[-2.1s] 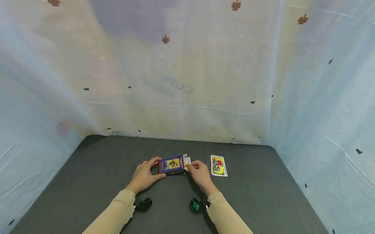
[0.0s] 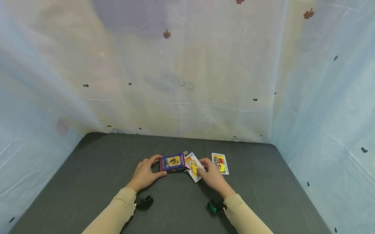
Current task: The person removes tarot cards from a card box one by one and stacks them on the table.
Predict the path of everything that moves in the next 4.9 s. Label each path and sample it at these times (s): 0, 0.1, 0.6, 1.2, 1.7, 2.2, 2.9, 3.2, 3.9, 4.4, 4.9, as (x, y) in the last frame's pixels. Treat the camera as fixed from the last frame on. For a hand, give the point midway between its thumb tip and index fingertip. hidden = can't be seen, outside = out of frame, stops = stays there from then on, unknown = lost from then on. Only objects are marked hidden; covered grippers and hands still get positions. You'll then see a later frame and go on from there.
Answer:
tarot card with yellow-robed figure: (195, 167) (195, 168) (214, 161) (220, 160) (221, 162) (223, 164) (218, 163) stops
right hand: (195, 167) (195, 166) (216, 161) (222, 159) (224, 161) (224, 165) (216, 163) (217, 163) (211, 160) (197, 166) (192, 168)

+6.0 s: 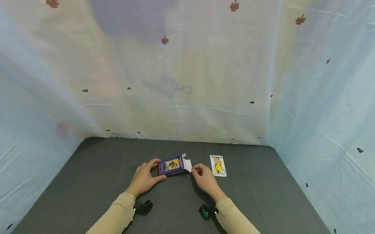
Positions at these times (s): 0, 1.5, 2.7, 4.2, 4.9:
tarot card with red-winged angel: hidden hidden (182, 161) (196, 164) (196, 172)
right hand: (189, 171) (186, 169) (181, 168) (201, 162) (200, 171)

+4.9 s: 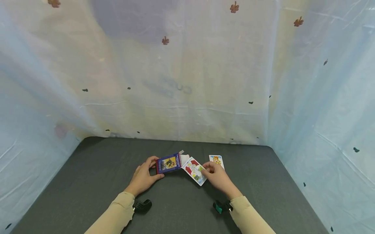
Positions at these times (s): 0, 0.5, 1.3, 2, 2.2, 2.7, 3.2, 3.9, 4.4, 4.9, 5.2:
tarot card with red-winged angel: (195, 171) (210, 163) (219, 160) (216, 164) stops
right hand: (199, 170) (212, 166) (223, 162) (222, 166) (219, 166) (219, 167) (220, 167) (216, 166) (195, 162) (186, 166) (184, 167)

